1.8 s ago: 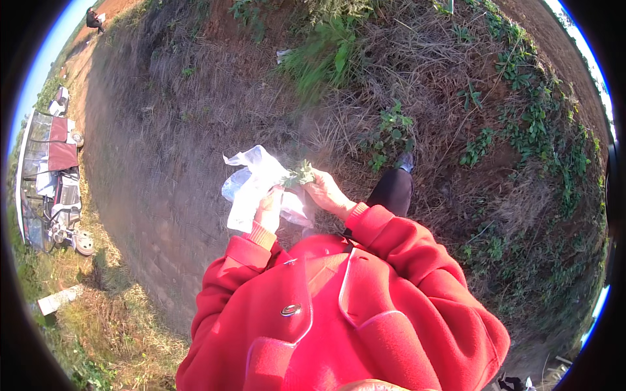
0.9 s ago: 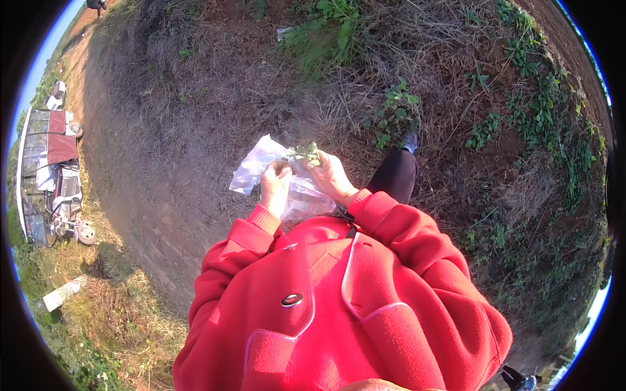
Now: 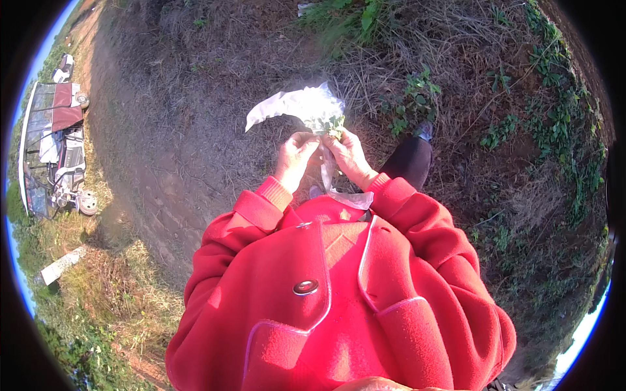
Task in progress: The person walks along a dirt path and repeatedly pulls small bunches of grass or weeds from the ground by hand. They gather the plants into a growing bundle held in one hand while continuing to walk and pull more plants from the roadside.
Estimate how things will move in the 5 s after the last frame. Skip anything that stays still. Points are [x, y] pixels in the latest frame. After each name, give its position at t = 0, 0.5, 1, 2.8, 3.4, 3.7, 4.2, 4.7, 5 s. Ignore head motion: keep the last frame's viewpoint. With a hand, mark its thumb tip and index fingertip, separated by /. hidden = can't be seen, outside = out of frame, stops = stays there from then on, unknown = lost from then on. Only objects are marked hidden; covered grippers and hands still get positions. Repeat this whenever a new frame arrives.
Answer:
translucent white plastic bag: [308, 108] [294, 158] [285, 145] [316, 119] [310, 101] [306, 107] [306, 143] [315, 138] [306, 147]
left hand: [312, 140]/[314, 139] [311, 143]/[307, 138] [303, 139]/[303, 136] [287, 124]/[291, 120] [298, 124]/[301, 126] [283, 114]/[292, 114] [317, 143]/[316, 131] [287, 131]/[299, 122] [304, 137]/[306, 124]
right hand: [325, 137]/[321, 134] [321, 141]/[318, 137] [326, 136]/[322, 134] [338, 143]/[332, 128] [341, 128]/[337, 115] [324, 145]/[324, 131] [323, 137]/[318, 128] [338, 133]/[338, 123] [342, 127]/[348, 121]

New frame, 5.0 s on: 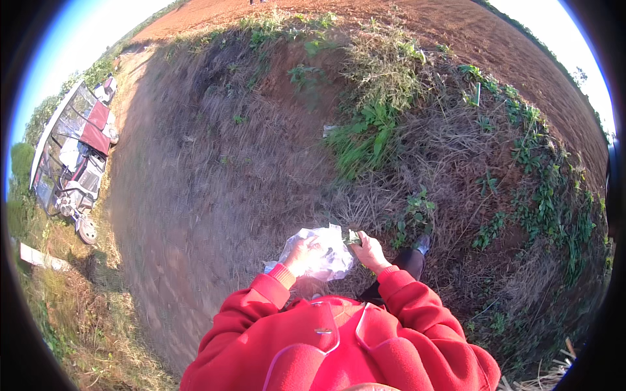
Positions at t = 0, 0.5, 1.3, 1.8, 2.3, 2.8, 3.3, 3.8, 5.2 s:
translucent white plastic bag: [323, 254] [320, 258] [332, 260] [316, 276] [273, 262] [260, 218] [247, 246] [253, 227] [297, 211]
small leafy green sprig: [352, 238] [367, 200] hidden hidden hidden hidden hidden hidden hidden
left hand: [322, 246]/[324, 236] [327, 252]/[326, 243] [336, 257]/[338, 249] [303, 261]/[305, 253] [282, 248]/[276, 237] [255, 223]/[260, 217] [263, 240]/[266, 239] [273, 243]/[276, 240] [301, 230]/[302, 227]
right hand: [353, 241]/[358, 236] [360, 206]/[355, 210] [312, 254]/[309, 247] [310, 275]/[311, 270] [333, 241]/[331, 237] [371, 229]/[374, 227] [353, 233]/[357, 231] [352, 237]/[356, 235] [390, 137]/[388, 134]

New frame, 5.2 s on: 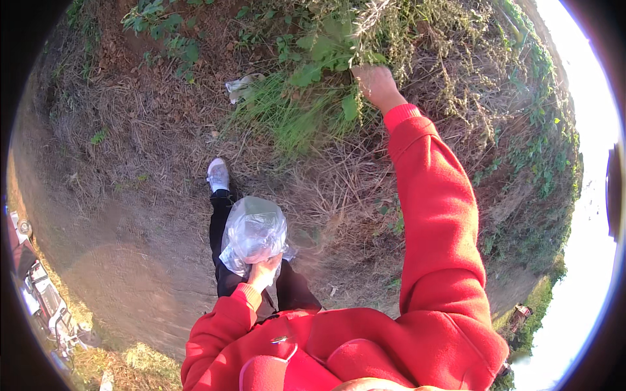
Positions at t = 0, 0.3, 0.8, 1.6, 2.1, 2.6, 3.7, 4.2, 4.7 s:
translucent white plastic bag: [254, 233] [262, 230] [262, 234] [265, 229] [265, 233] [268, 231] [269, 226] [270, 229] [267, 225]
bunch of long green grass: hidden hidden hidden hidden hidden hidden [267, 108] [269, 114] [303, 163]
left hand: [277, 258]/[275, 250] [284, 251]/[280, 246] [287, 260]/[284, 253] [287, 256]/[290, 247] [290, 257]/[290, 249] [290, 258]/[293, 247] [293, 245]/[294, 237] [294, 252]/[298, 243] [292, 245]/[293, 237]
right hand: [362, 80]/[357, 73] [386, 100]/[379, 89] [361, 100]/[357, 95] [331, 134]/[325, 127] [318, 120]/[316, 117] [310, 159]/[307, 145] [280, 121]/[278, 103] [275, 105]/[270, 101] [302, 161]/[306, 153]

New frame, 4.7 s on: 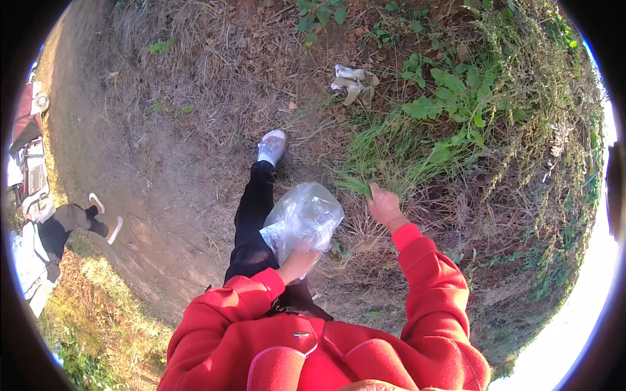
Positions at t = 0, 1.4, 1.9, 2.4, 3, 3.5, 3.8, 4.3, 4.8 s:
translucent white plastic bag: [304, 221] [279, 210] [276, 202] [276, 199] [288, 192] [285, 191] [287, 194] [273, 234] [273, 273]
bunch of long green grass: [370, 181] [497, 188] [518, 89] [466, 121] [541, 114] [528, 83] [510, 103] [475, 220] [428, 285]
left hand: [321, 251]/[323, 243] [285, 243]/[281, 237] [283, 240]/[280, 238] [284, 234]/[279, 233] [292, 229]/[284, 240] [291, 230]/[289, 231] [293, 231]/[287, 238] [285, 260]/[281, 261] [284, 290]/[274, 281]
right hand: [370, 178]/[377, 173] [484, 186]/[484, 183] [496, 96]/[503, 90] [455, 127]/[457, 120] [524, 104]/[531, 107] [511, 86]/[517, 83] [488, 117]/[496, 111] [469, 221]/[465, 221] [424, 285]/[421, 278]

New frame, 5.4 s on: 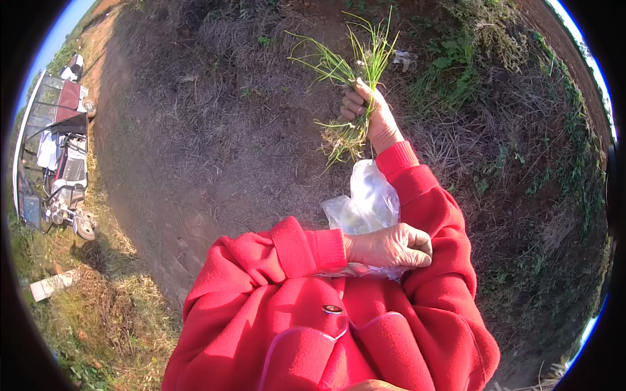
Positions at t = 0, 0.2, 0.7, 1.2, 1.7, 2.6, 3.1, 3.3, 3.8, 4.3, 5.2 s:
translucent white plastic bag: [366, 205] [297, 240] [302, 266] [298, 263] [293, 265] [294, 264] [299, 260] [303, 259] [310, 260] [304, 262] [313, 258]
bunch of long green grass: [360, 93] [267, 148] [225, 189] [218, 186] [214, 187] [210, 190] [216, 188] [223, 184] [242, 175] [236, 176] [250, 169]
small tuft of green grass: hidden hidden hidden hidden hidden [171, 186] [148, 193] [149, 194] [103, 204] [155, 177] [145, 167]
left hand: [420, 254]/[419, 258] [381, 278]/[383, 275] [162, 191]/[186, 189] [163, 203]/[198, 174] [185, 191]/[195, 178] [182, 188]/[193, 186] [129, 187]/[142, 182] [116, 186]/[124, 183] [100, 199]/[105, 195] [142, 167]/[155, 164] [125, 162]/[138, 154]
right hand: [359, 86]/[362, 98] [268, 143]/[268, 151] [220, 192]/[230, 197] [212, 190]/[221, 196] [207, 199]/[213, 206] [205, 201]/[205, 206] [210, 198]/[212, 203] [215, 192]/[218, 196] [231, 177]/[233, 181] [220, 183]/[221, 184] [237, 173]/[240, 176]

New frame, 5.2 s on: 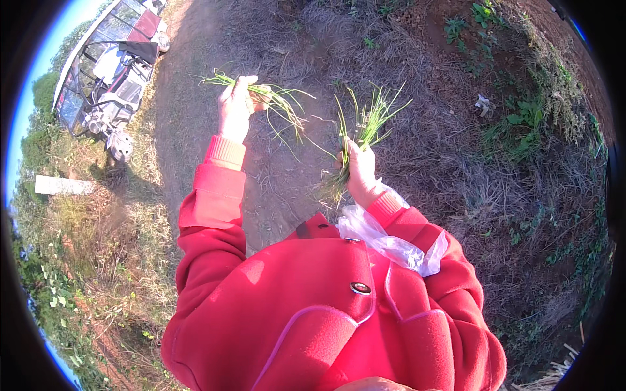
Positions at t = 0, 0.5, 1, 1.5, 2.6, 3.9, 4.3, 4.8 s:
translucent white plastic bag: [385, 239] [381, 241] [390, 251] [409, 314] [416, 324] [421, 311] [420, 308] [427, 305]
bunch of long green grass: [360, 140] [357, 133] [372, 151] [444, 223] [449, 226] [456, 214] [466, 220] [477, 215]
small tuft of green grass: [260, 93] [294, 106] [348, 105] [409, 139] [442, 178] [462, 185] [471, 191] hidden
left hand: [244, 78]/[257, 78] [302, 108]/[308, 117] [355, 107]/[358, 114] [422, 135]/[424, 147] [448, 191]/[444, 196] [457, 203]/[457, 203] [466, 209]/[466, 207] [476, 213]/[476, 209]
right hand: [347, 139]/[347, 142] [339, 137]/[338, 133] [362, 158]/[356, 160] [430, 222]/[425, 222] [437, 229]/[430, 224] [454, 220]/[451, 209] [462, 222]/[461, 214] [473, 221]/[472, 215]

